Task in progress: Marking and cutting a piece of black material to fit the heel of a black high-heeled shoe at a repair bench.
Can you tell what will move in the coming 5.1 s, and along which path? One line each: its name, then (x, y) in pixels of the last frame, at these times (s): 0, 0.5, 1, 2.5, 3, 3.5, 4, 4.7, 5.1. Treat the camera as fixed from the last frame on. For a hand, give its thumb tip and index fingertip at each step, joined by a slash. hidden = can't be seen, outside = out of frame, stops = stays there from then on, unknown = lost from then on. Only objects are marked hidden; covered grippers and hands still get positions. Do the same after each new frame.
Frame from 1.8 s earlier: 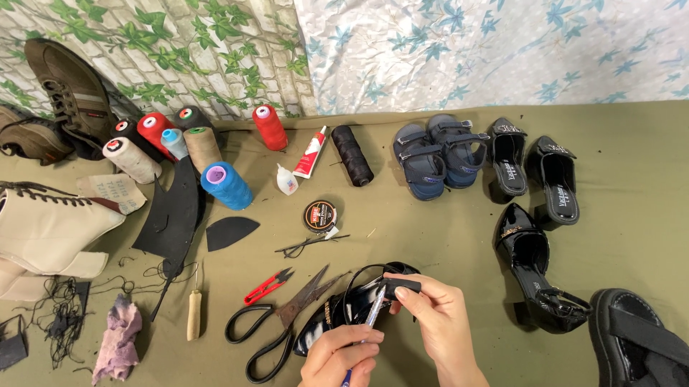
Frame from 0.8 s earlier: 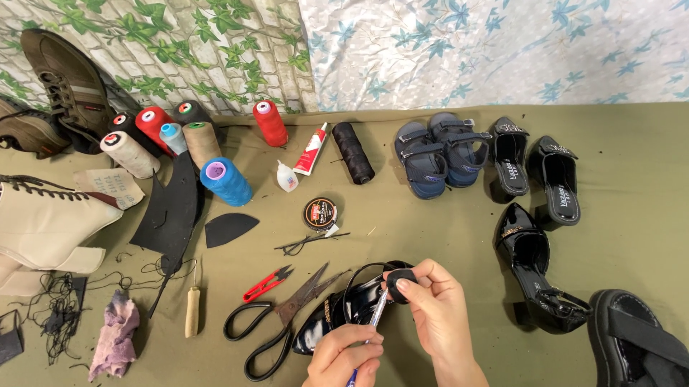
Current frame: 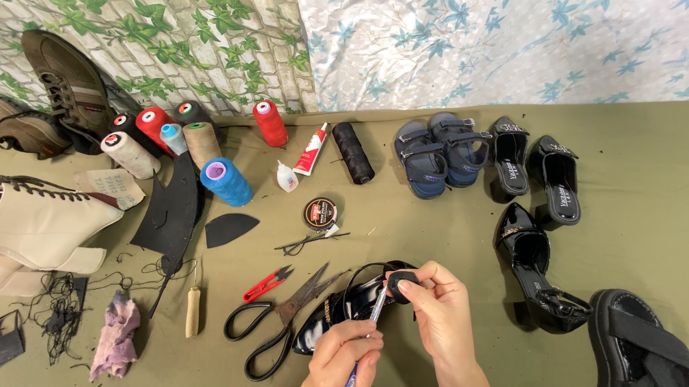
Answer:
small black heel piece: (402, 284) (472, 266) (647, 331) (346, 319) (339, 312) (346, 318) (346, 320) (345, 310) (344, 308)
blue and clear ballpoint pen: (369, 328) (326, 340) (377, 304) (280, 289) (324, 317) (402, 347) (403, 346) (381, 338) (381, 337)
black patent high-heeled shoe with ankle strap: (349, 305) (363, 296) (363, 300) (426, 268) stops
left hand: (369, 345)/(381, 344) (329, 324)/(339, 315) (387, 308)/(376, 268) (259, 286)/(276, 285) (322, 323)/(330, 318) (344, 340)/(349, 293) (353, 336)/(347, 295) (340, 327)/(341, 297) (341, 325)/(341, 297)
right hand: (402, 283)/(411, 289) (469, 276)/(480, 268) (643, 340)/(655, 336) (356, 318)/(350, 304) (351, 323)/(343, 292) (400, 337)/(374, 335) (379, 330)/(376, 322) (355, 326)/(361, 325) (354, 328)/(359, 326)

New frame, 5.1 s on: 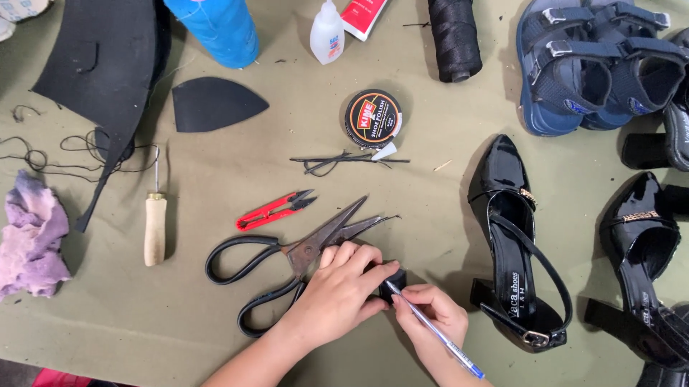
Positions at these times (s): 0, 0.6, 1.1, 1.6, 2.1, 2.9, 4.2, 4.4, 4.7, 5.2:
blue and clear ballpoint pen: (434, 328) (430, 329) (432, 328) (436, 327) (458, 325) (442, 318) (438, 319) (440, 319) (442, 319) (446, 319)
right hand: (395, 301)/(404, 304) (392, 301)/(401, 305) (393, 301)/(402, 304) (395, 302)/(404, 307) (420, 293)/(428, 296) (404, 291)/(413, 294) (401, 290)/(410, 293) (403, 291)/(411, 295) (404, 290)/(412, 295) (408, 291)/(418, 296)

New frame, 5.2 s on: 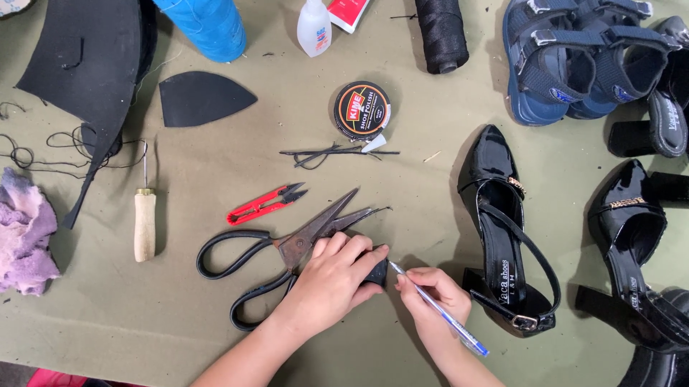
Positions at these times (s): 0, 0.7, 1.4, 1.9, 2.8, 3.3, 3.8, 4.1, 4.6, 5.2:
left hand: (377, 286)/(382, 250) (377, 285)/(384, 251) (376, 287)/(384, 251) (380, 287)/(384, 251) (380, 286)/(385, 250) (355, 283)/(381, 253) (373, 288)/(384, 258) (376, 292)/(384, 258) (375, 288)/(377, 266) (375, 285)/(379, 264)
right hand: (400, 280)/(409, 285) (394, 279)/(402, 282) (398, 280)/(406, 287) (403, 283)/(412, 290) (401, 280)/(409, 289) (410, 279)/(419, 285) (415, 281)/(423, 286) (409, 284)/(416, 288) (401, 282)/(408, 286) (400, 282)/(408, 287)

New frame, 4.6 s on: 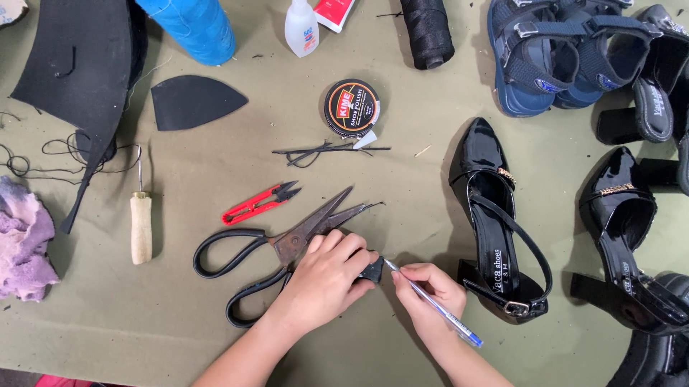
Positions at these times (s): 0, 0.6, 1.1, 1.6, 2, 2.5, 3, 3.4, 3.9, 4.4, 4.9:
right hand: (396, 276)/(402, 279) (395, 275)/(402, 280) (396, 276)/(403, 281) (395, 276)/(403, 283) (397, 277)/(404, 284) (396, 277)/(405, 285) (397, 283)/(404, 292) (396, 286)/(405, 295) (393, 290)/(403, 299) (396, 285)/(404, 292) (397, 273)/(404, 278)

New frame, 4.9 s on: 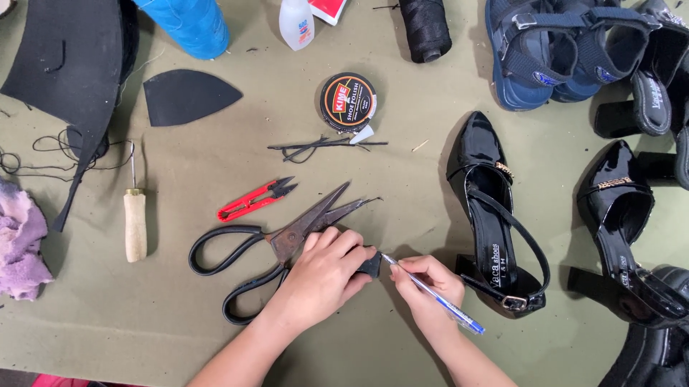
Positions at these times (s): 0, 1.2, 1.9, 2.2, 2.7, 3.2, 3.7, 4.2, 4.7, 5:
small black heel piece: (370, 264) (371, 265) (370, 265) (371, 264) (370, 264) (361, 265) (361, 265) (361, 265) (368, 273) (385, 258)
blue and clear ballpoint pen: (432, 293) (432, 294) (433, 301) (434, 310) (435, 310) (441, 303) (393, 278) (338, 210) (209, 166) (217, 171)
left hand: (367, 276)/(371, 254) (367, 276)/(371, 254) (367, 275)/(371, 254) (367, 276)/(371, 253) (367, 276)/(371, 252) (329, 275)/(370, 224) (340, 274)/(357, 235) (307, 260)/(326, 245) (201, 196)/(180, 165) (229, 264)/(216, 226)
right hand: (394, 269)/(401, 274) (393, 269)/(401, 276) (394, 276)/(400, 283) (391, 285)/(398, 295) (393, 288)/(400, 299) (400, 281)/(406, 279) (375, 281)/(391, 236) (361, 261)/(373, 205) (350, 289)/(367, 273) (385, 277)/(391, 255)

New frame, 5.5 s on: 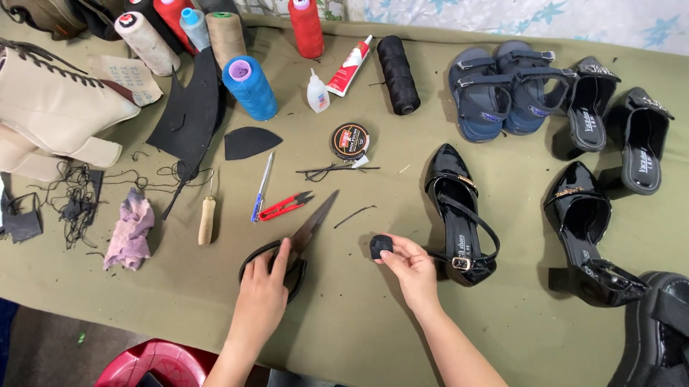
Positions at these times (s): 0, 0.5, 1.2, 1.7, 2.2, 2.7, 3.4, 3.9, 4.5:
small black heel piece: (380, 246) (387, 244) (379, 248) (376, 255) (376, 258) (376, 259) (375, 258) (373, 266) (375, 271)
large black-handled scissors: (293, 247) (291, 294) (337, 291) (341, 288) (341, 287) (339, 290) (340, 290) (332, 297) (339, 299)
left hand: (273, 286)/(284, 242) (305, 320)/(290, 283) (319, 333)/(311, 273) (320, 338)/(318, 271) (319, 338)/(317, 269) (318, 337)/(316, 269) (309, 335)/(316, 270) (295, 339)/(309, 277) (311, 346)/(313, 278)
right hand: (383, 253)/(382, 236) (378, 253)/(385, 249) (364, 259)/(368, 261) (367, 269)/(360, 264) (368, 272)/(360, 266) (366, 274)/(358, 268) (366, 272)/(359, 265) (359, 281)/(356, 276) (360, 286)/(357, 284)

